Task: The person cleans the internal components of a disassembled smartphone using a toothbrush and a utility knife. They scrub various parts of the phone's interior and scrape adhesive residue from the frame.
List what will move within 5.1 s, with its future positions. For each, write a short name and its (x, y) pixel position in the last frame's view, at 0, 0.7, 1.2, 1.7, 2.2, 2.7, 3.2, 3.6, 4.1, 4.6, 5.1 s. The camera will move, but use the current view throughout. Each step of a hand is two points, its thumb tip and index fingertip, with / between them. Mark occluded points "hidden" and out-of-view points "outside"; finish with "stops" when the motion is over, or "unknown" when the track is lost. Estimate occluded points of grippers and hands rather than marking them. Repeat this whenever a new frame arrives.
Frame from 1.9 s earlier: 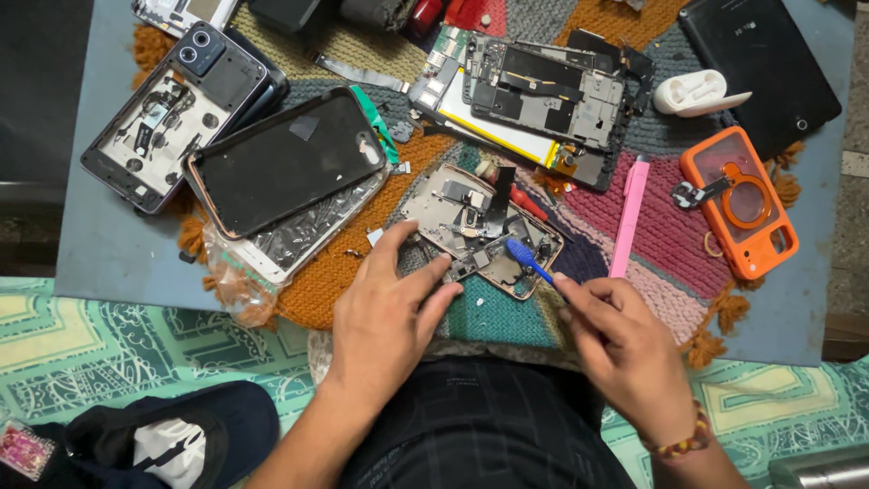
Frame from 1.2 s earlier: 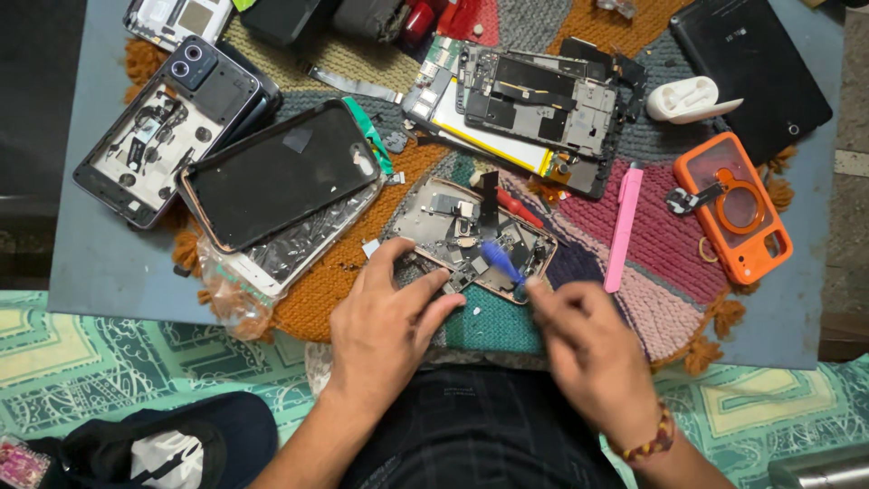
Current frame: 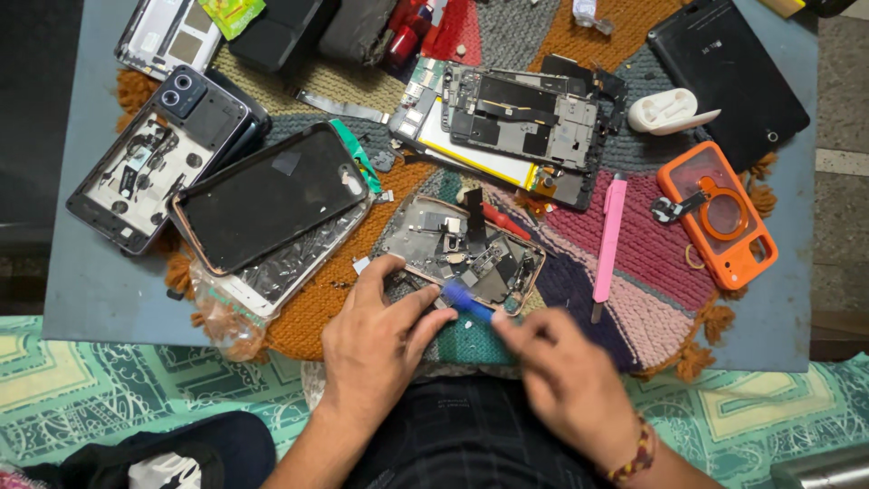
blue and pink toothbrush: (521, 330) (532, 315) (518, 325) (541, 304) (528, 320) (525, 317) (546, 301) (534, 306) (532, 308) (516, 324) (547, 295)
right hand: (535, 356)/(503, 312) (538, 342)/(510, 300) (532, 343)/(506, 304) (539, 337)/(513, 297) (537, 344)/(510, 300) (538, 347)/(511, 301) (542, 334)/(520, 292) (537, 339)/(513, 296) (540, 338)/(514, 293) (535, 343)/(508, 299) (545, 332)/(519, 286)

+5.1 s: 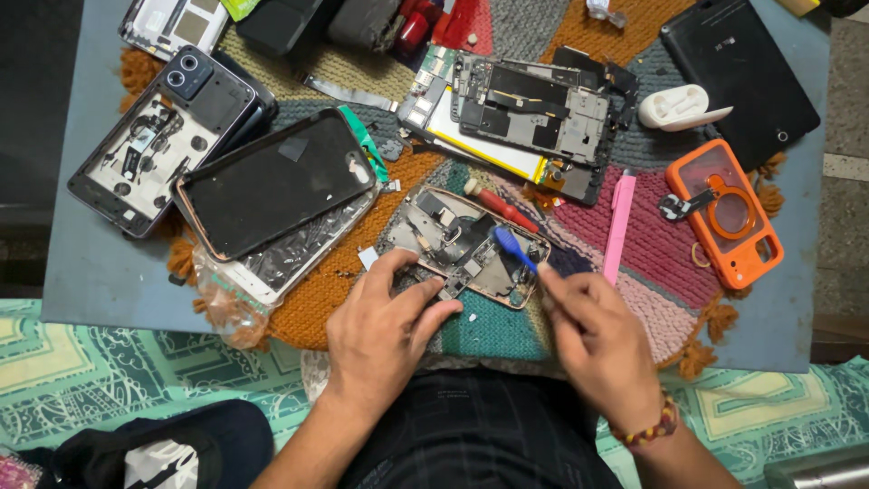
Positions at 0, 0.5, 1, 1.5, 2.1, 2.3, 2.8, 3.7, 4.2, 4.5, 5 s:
blue and pink toothbrush: (554, 291) (541, 308) (640, 261) (557, 299) (558, 302) (533, 322) (528, 324) (583, 270) (655, 230) stops
pink utility knife: (618, 234) (618, 234) (618, 234) (618, 234) (618, 234) (618, 234) (618, 234) (618, 234) (616, 232) (671, 235) (580, 316)
right hand: (551, 328)/(526, 281) (547, 334)/(526, 291) (626, 285)/(631, 246) (556, 330)/(535, 288) (553, 340)/(528, 293) (546, 344)/(515, 301) (543, 346)/(512, 302) (584, 299)/(581, 255) (596, 281)/(627, 240) (623, 281)/(634, 250) (534, 299)/(551, 285)

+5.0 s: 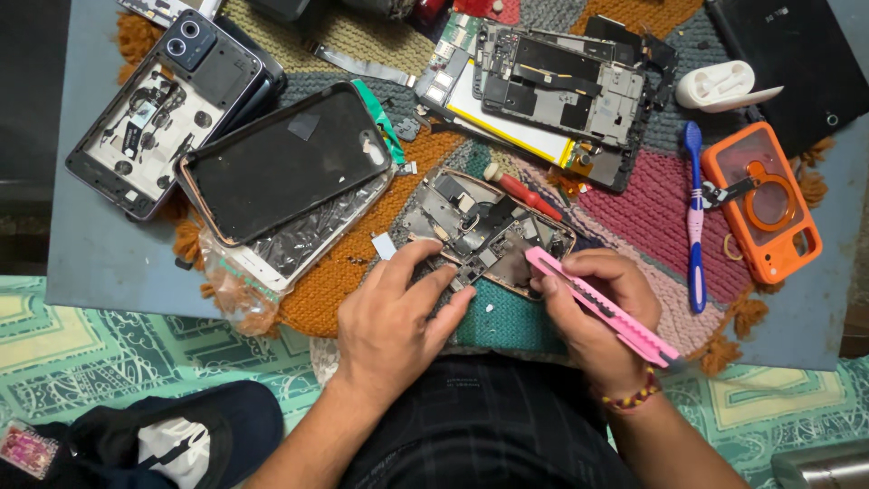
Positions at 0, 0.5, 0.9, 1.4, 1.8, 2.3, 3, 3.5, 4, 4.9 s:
pink utility knife: (602, 307) (578, 317) (574, 323) stops
right hand: (550, 284)/(569, 269) (533, 287)/(552, 279) (530, 291)/(547, 280) (530, 293)/(549, 283) (530, 295)/(548, 284) (528, 297)/(546, 285) (531, 294)/(548, 282) (530, 295)/(546, 283) stops

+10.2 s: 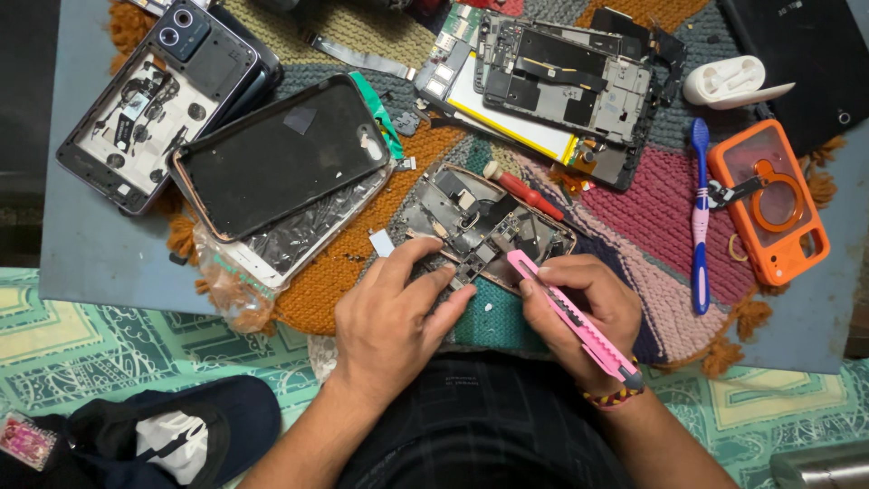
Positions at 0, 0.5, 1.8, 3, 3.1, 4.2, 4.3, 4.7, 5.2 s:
blue and pink toothbrush: (699, 216) (699, 216) (699, 216) (581, 283) (571, 290) (544, 303) (566, 280) (546, 300) (550, 293)
pink utility knife: (574, 318) (566, 330) (647, 259) (611, 263) stops
right hand: (527, 289)/(543, 277) (518, 300)/(537, 289) (631, 263)/(640, 260) (589, 316)/(577, 270) (578, 322)/(562, 275) (562, 320)/(540, 277) (570, 311)/(555, 268) (564, 316)/(543, 275) (562, 317)/(543, 275)

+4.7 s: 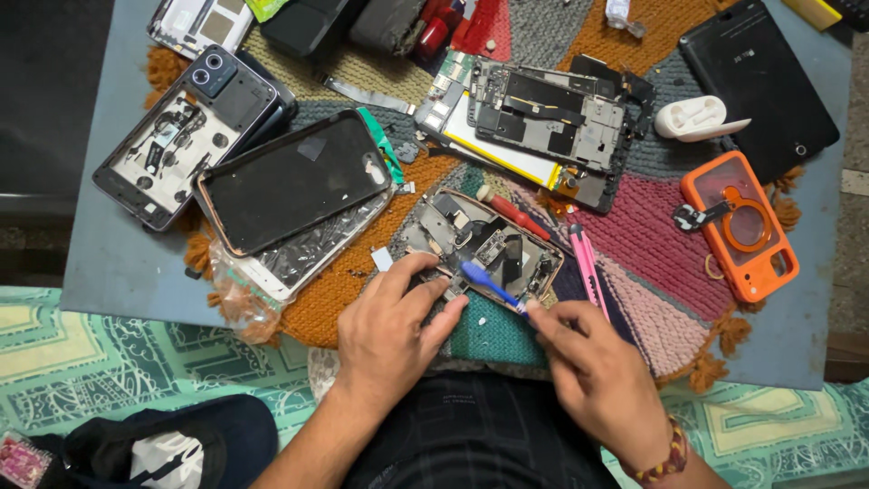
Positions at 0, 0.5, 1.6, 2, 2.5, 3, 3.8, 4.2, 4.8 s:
blue and pink toothbrush: (538, 316) (542, 310) (540, 315) (539, 317) (527, 329) (545, 314) (540, 325) (539, 320) (558, 299)
right hand: (556, 340)/(536, 300) (554, 341)/(535, 301) (561, 350)/(534, 307) (557, 345)/(533, 304) (551, 350)/(525, 309) (557, 350)/(532, 307) (554, 345)/(537, 308) (554, 346)/(535, 308) (564, 326)/(551, 290)

